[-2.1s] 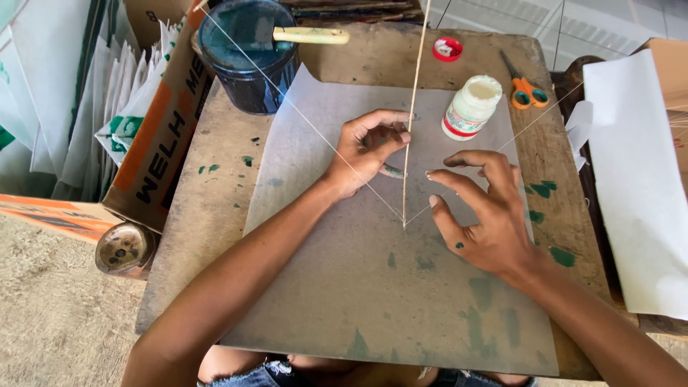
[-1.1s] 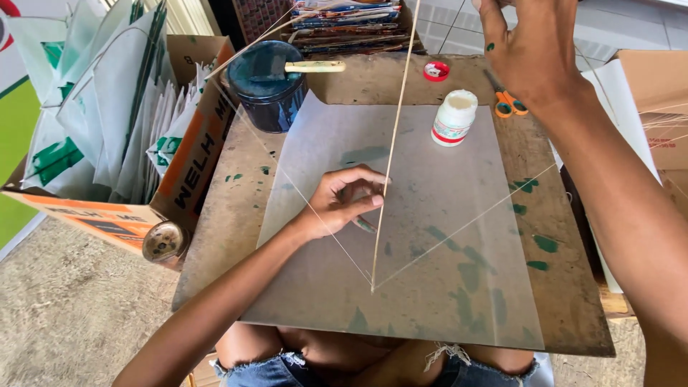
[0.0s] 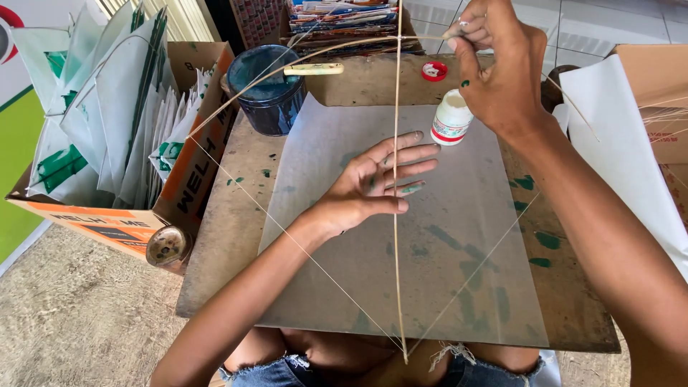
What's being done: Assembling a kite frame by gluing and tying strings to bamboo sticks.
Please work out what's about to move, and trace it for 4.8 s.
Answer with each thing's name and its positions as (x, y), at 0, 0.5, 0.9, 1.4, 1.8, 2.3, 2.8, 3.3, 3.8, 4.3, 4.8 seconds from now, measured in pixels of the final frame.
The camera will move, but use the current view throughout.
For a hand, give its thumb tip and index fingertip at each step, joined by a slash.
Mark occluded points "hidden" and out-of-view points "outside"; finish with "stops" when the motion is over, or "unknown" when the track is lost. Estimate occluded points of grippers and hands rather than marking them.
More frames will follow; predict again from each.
bamboo and string kite frame: (396, 145) (391, 143) (394, 172) (391, 178) (360, 172) (343, 171) (330, 192) stops
left hand: (407, 207)/(421, 140) (381, 153)/(409, 147) (396, 103)/(399, 99) (400, 78)/(425, 80) (369, 80)/(384, 94) (341, 67)/(351, 76) (359, 78)/(402, 59) (360, 91)/(406, 75) (368, 97)/(401, 96) (365, 95)/(400, 96) (364, 93)/(396, 92)
right hand: (456, 37)/(464, 22) (450, 48)/(459, 32) (450, 69)/(454, 46) (443, 84)/(457, 58) (487, 60)/(490, 47) (459, 96)/(475, 61) (428, 99)/(443, 61) (462, 118)/(458, 99) (445, 135)/(458, 126) (447, 133)/(453, 122) (495, 118)/(480, 99)

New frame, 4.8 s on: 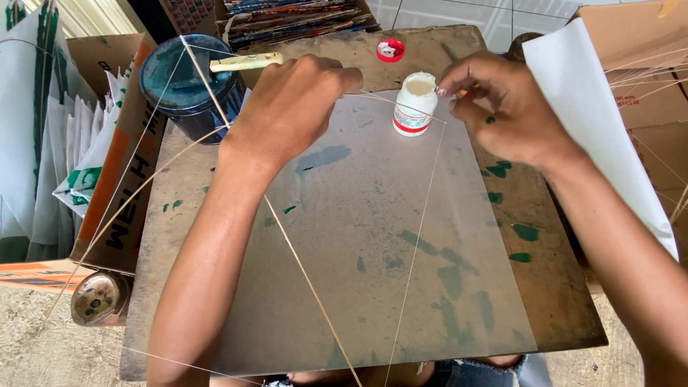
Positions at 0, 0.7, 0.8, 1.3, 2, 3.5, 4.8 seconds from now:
left hand: (300, 94)/(340, 88) (301, 95)/(332, 94) (299, 95)/(331, 93) (293, 86)/(318, 92) (290, 83)/(313, 92) (287, 91)/(308, 95) (286, 92)/(306, 98)
right hand: (458, 110)/(439, 89) (470, 119)/(436, 112) (470, 118)/(436, 113) (472, 125)/(435, 115) (471, 134)/(434, 113) (462, 128)/(416, 109) (469, 128)/(436, 116)

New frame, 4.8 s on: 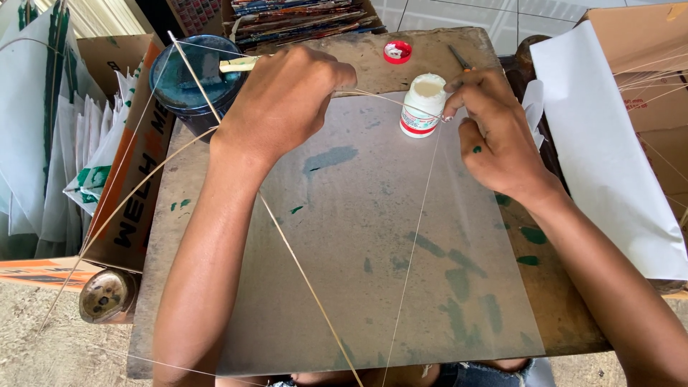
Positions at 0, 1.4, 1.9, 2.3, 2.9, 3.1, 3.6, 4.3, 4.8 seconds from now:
left hand: (298, 92)/(318, 99) (298, 94)/(323, 100) (298, 95)/(322, 100) (299, 91)/(320, 99) (305, 88)/(334, 94) (306, 92)/(331, 100) (297, 85)/(305, 102) (299, 84)/(321, 96) (300, 85)/(315, 100)
right hand: (480, 130)/(446, 118) (483, 144)/(449, 116) (468, 143)/(428, 113) (474, 143)/(441, 112) (469, 145)/(434, 122) (465, 146)/(424, 113) (471, 140)/(448, 108) (475, 139)/(444, 97) (481, 111)/(451, 89)

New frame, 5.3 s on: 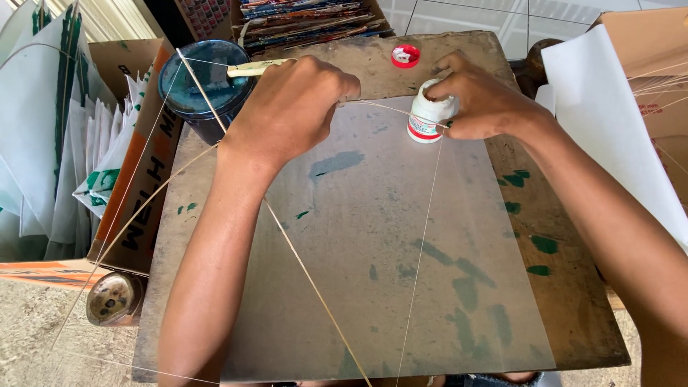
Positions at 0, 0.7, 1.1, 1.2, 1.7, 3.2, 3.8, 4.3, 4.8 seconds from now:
bamboo and string kite frame: (281, 228) (283, 227) (282, 229) (283, 229) (279, 229) (331, 242) (379, 229) (378, 220) (409, 226)
left hand: (300, 101)/(323, 112) (303, 104)/(328, 110) (305, 103)/(321, 110) (304, 104)/(320, 109) (307, 98)/(326, 108) (370, 122)/(427, 105) (367, 126)/(386, 110) (327, 124)/(330, 114) (358, 116)/(377, 99)
right hand: (458, 129)/(430, 114) (477, 116)/(443, 94) (481, 142)/(441, 119) (478, 142)/(441, 119) (492, 143)/(454, 126) (440, 139)/(459, 82) (515, 134)/(556, 72) (533, 135)/(564, 76) (417, 123)/(429, 48)

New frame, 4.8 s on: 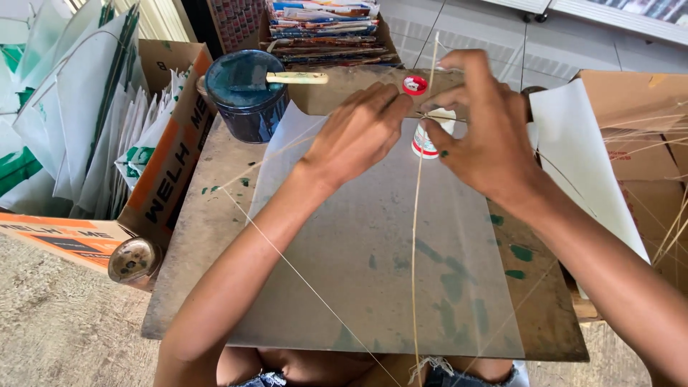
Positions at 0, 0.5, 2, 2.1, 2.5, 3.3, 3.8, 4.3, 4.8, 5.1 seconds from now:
bamboo and string kite frame: (415, 210) (418, 209) (435, 207) (435, 202) (432, 197) (427, 194) (418, 209) (423, 195) stops
left hand: (382, 120)/(399, 107) (392, 121)/(402, 126) (337, 131)/(337, 124) (329, 129)/(330, 121) (323, 134)/(332, 122) (280, 118)/(320, 113) (276, 119)/(318, 114) (274, 118)/(312, 114) (278, 121)/(314, 117) (275, 121)/(283, 120)
right hand: (430, 127)/(445, 70) (419, 126)/(431, 66) (339, 132)/(325, 109) (333, 129)/(321, 101) (355, 124)/(336, 97) (346, 122)/(334, 92) (343, 136)/(337, 102) (325, 154)/(318, 119) (343, 119)/(328, 82) (345, 116)/(335, 74)

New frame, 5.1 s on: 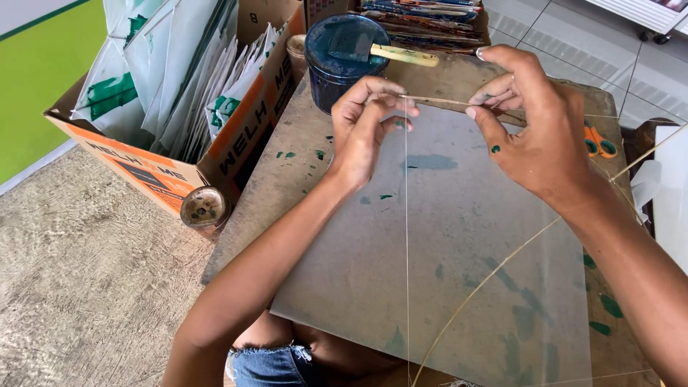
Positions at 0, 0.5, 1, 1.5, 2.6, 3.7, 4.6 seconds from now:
bamboo and string kite frame: (555, 223) (558, 224) (564, 232) (539, 242) (538, 246) (535, 246) (554, 243)
left hand: (393, 98)/(403, 99) (403, 96)/(401, 104) (399, 91)/(402, 100) (407, 92)/(408, 101) (416, 97)/(418, 103) stops
right hand: (473, 109)/(484, 57) (477, 109)/(488, 59) (476, 114)/(482, 58) (453, 116)/(448, 83) (444, 122)/(441, 105) (444, 136)/(442, 111) (451, 136)/(433, 106)

